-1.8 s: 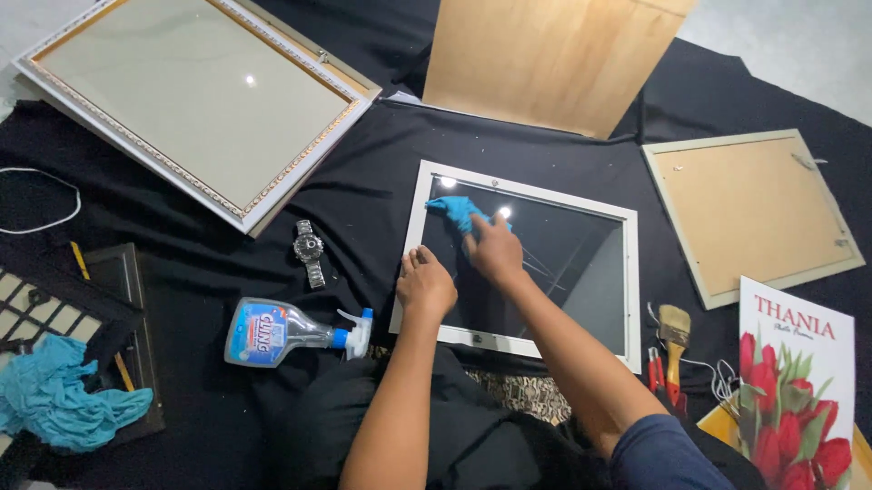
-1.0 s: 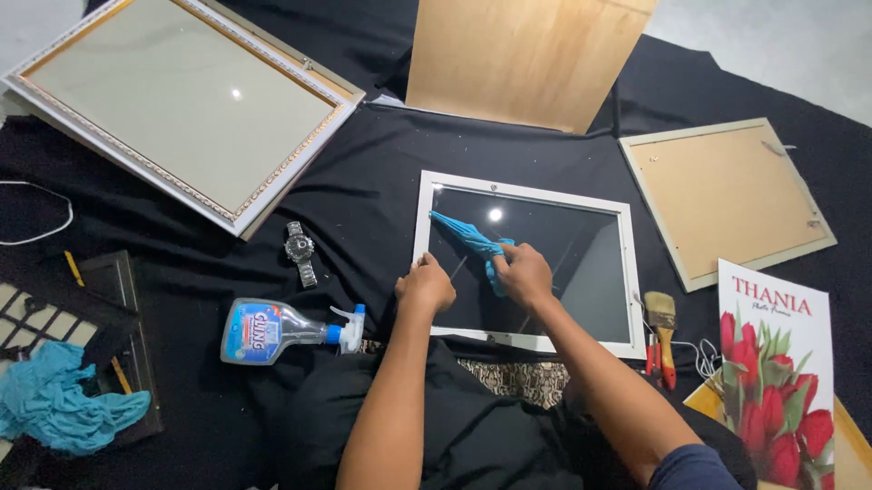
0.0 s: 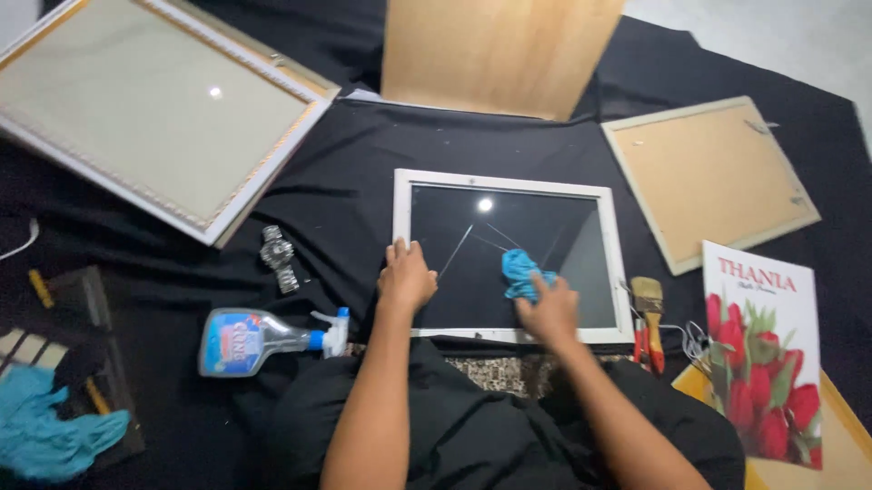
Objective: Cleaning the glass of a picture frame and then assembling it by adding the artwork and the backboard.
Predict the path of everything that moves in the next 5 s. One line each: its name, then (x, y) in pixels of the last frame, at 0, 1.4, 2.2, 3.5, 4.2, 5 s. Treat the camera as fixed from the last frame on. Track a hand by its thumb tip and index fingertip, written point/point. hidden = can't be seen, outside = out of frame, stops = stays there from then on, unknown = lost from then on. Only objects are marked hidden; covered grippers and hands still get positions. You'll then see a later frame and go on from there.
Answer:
small blue cleaning cloth: (522, 274) (488, 226) (435, 220) (520, 368) (426, 303) (537, 298)
left hand: (432, 275)/(410, 247) (419, 283)/(398, 240) (415, 286)/(393, 244) (527, 393)/(514, 355) (442, 324)/(414, 288) (554, 324)/(536, 304)
right hand: (521, 303)/(533, 278) (500, 252)/(496, 237) (442, 249)/(441, 225) (543, 370)/(526, 363) (572, 329)/(576, 308) (584, 332)/(588, 315)

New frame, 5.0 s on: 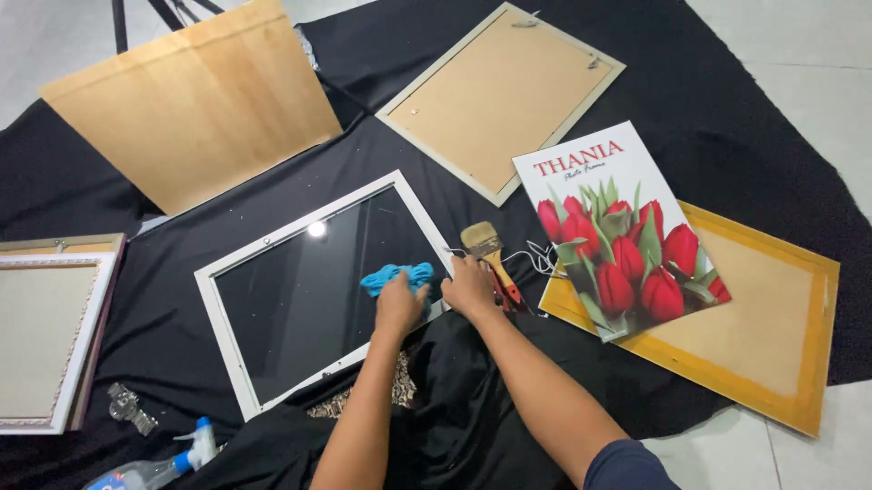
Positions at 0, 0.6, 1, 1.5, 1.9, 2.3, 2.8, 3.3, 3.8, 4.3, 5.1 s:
small blue cleaning cloth: (396, 278) (262, 336) (391, 272) (300, 305) (275, 331) (393, 243) (271, 305) (334, 269) (357, 240) (279, 271) (399, 232)
left hand: (421, 290)/(404, 281) (275, 343)/(255, 335) (398, 287)/(388, 270) (311, 317)/(291, 301) (291, 334)/(271, 323) (407, 263)/(399, 241) (283, 313)/(264, 303) (348, 275)/(333, 267) (365, 246)/(349, 237) (301, 266)/(281, 273) (405, 259)/(410, 238)
right hand: (448, 281)/(455, 260) (426, 292)/(438, 264) (432, 293)/(430, 257) (428, 295)/(419, 265) (407, 308)/(419, 269) (418, 311)/(423, 269) (411, 303)/(415, 262) (405, 311)/(397, 274) (412, 307)/(401, 271) (411, 306)/(402, 272) (419, 277)/(418, 278)

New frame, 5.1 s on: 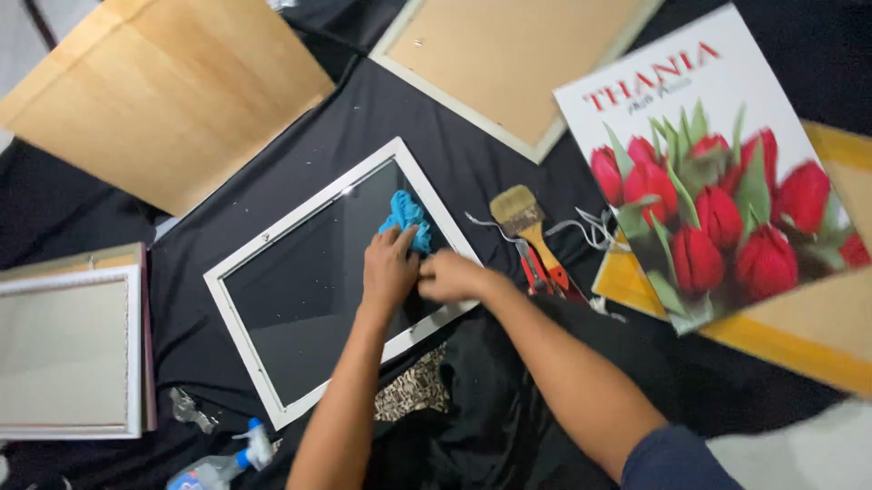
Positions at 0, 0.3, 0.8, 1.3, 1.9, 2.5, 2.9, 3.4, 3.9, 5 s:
small blue cleaning cloth: (406, 218) (448, 269) (401, 193) (417, 265) (374, 320) (360, 229) (341, 258) (330, 246) (332, 313) (262, 298)
left hand: (412, 254)/(416, 228) (458, 308)/(459, 281) (405, 222)/(401, 201) (426, 305)/(426, 278) (267, 365)/(210, 327) (273, 344)/(245, 323) (264, 346)/(241, 325) (395, 372)/(378, 335) (395, 355)/(393, 337) (430, 343)/(418, 315)
right hand: (421, 288)/(424, 284) (468, 254)/(469, 225) (482, 258)/(485, 227) (480, 264)/(489, 228) (406, 315)/(395, 280) (383, 222)/(363, 208) (368, 275)/(341, 261) (356, 243)/(321, 235) (354, 318)/(329, 324) (281, 292)/(256, 302)

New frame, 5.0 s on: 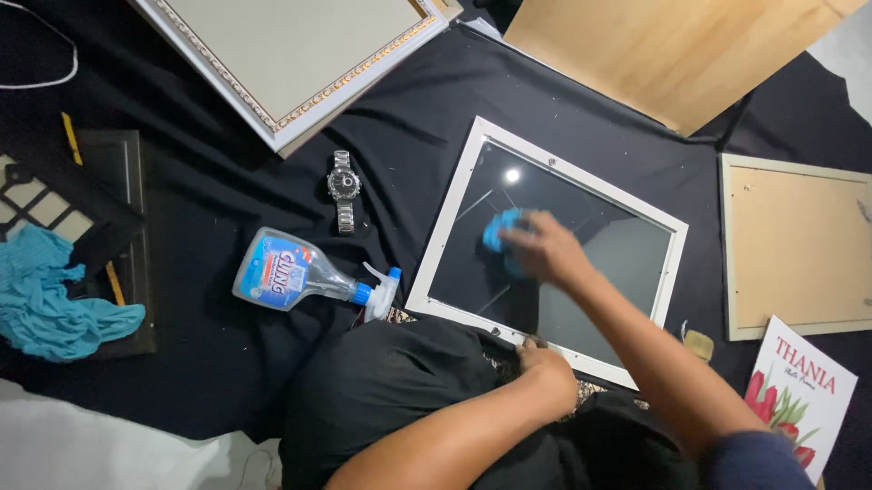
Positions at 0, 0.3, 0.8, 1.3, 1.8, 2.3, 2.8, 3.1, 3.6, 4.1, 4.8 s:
small blue cleaning cloth: (505, 234) (508, 171) (467, 230) (464, 251) (508, 172) (479, 254) (492, 156) (566, 212) (615, 286) (452, 284) (516, 277)
left hand: (560, 397)/(544, 358) (560, 390)/(552, 360) (567, 393)/(557, 363) (566, 394)/(556, 358) (555, 403)/(549, 380) (568, 362)/(559, 358) (543, 350)/(538, 328) (530, 359)/(535, 334) (499, 253)/(474, 210) (421, 242)/(411, 223) (427, 252)/(416, 234)
right hand: (522, 250)/(501, 232) (509, 199)/(497, 171) (489, 244)/(463, 229) (475, 282)/(459, 262) (521, 182)/(510, 159) (493, 275)/(472, 258) (490, 173)/(493, 149) (568, 240)/(564, 217) (587, 302)/(608, 280) (450, 326)/(430, 294) (476, 293)/(490, 274)

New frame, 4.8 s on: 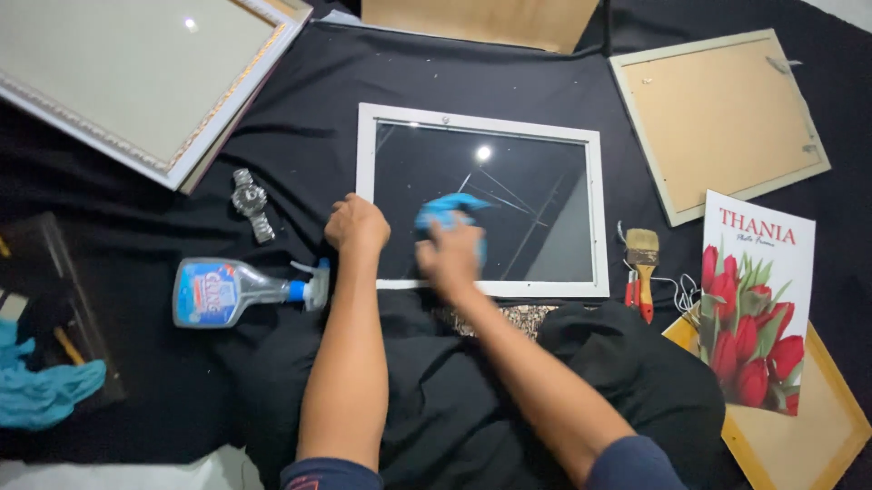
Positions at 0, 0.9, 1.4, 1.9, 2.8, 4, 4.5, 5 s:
small blue cleaning cloth: (451, 215) (466, 181) (520, 155) (490, 164) (562, 226) (577, 343) outside outside
left hand: (362, 218)/(350, 206) (370, 225)/(353, 209) (373, 227)/(349, 209) (369, 224)/(352, 208) (379, 220)/(354, 208) (566, 451)/(567, 437) (624, 419)/(589, 382) (542, 425)/(510, 396)
right hand: (420, 240)/(427, 220) (445, 204)/(447, 188) (525, 185)/(522, 168) (457, 179)/(454, 161) (540, 246)/(538, 232) (602, 330)/(587, 322) outside outside

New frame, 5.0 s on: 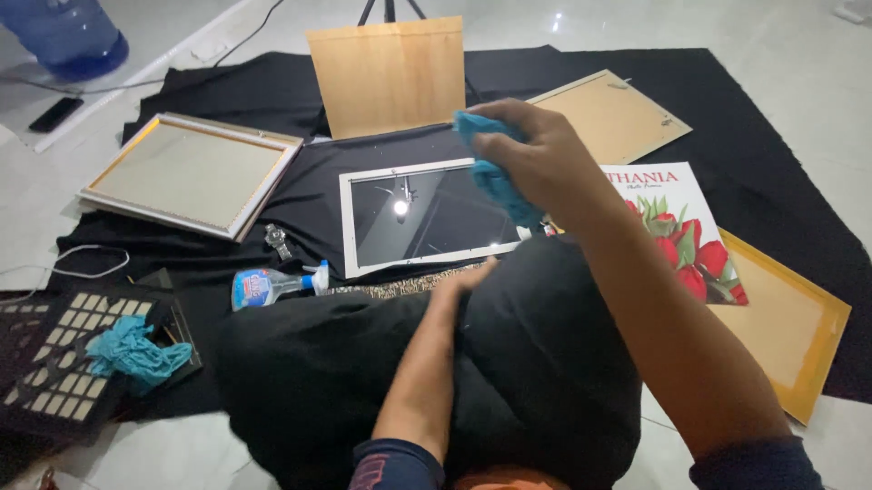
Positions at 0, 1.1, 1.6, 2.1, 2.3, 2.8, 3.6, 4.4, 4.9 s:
small blue cleaning cloth: (496, 163) (438, 125) (425, 149) (423, 158) (404, 163) (437, 173) (431, 173) (351, 194) (499, 174)
left hand: (497, 257)/(486, 272) (405, 111)/(405, 108) (409, 144)/(407, 148) (365, 156)/(345, 149) (360, 165)/(338, 159) (344, 174)/(331, 157) (446, 192)/(423, 168) (354, 199)/(336, 200) (460, 170)/(442, 171)
right hand: (473, 143)/(464, 111) (436, 113)/(436, 120) (436, 149)/(434, 152) (425, 166)/(432, 151) (399, 184)/(395, 171) (455, 178)/(457, 171) (471, 115)/(468, 109) (457, 145)/(456, 143) (458, 139)/(457, 144)

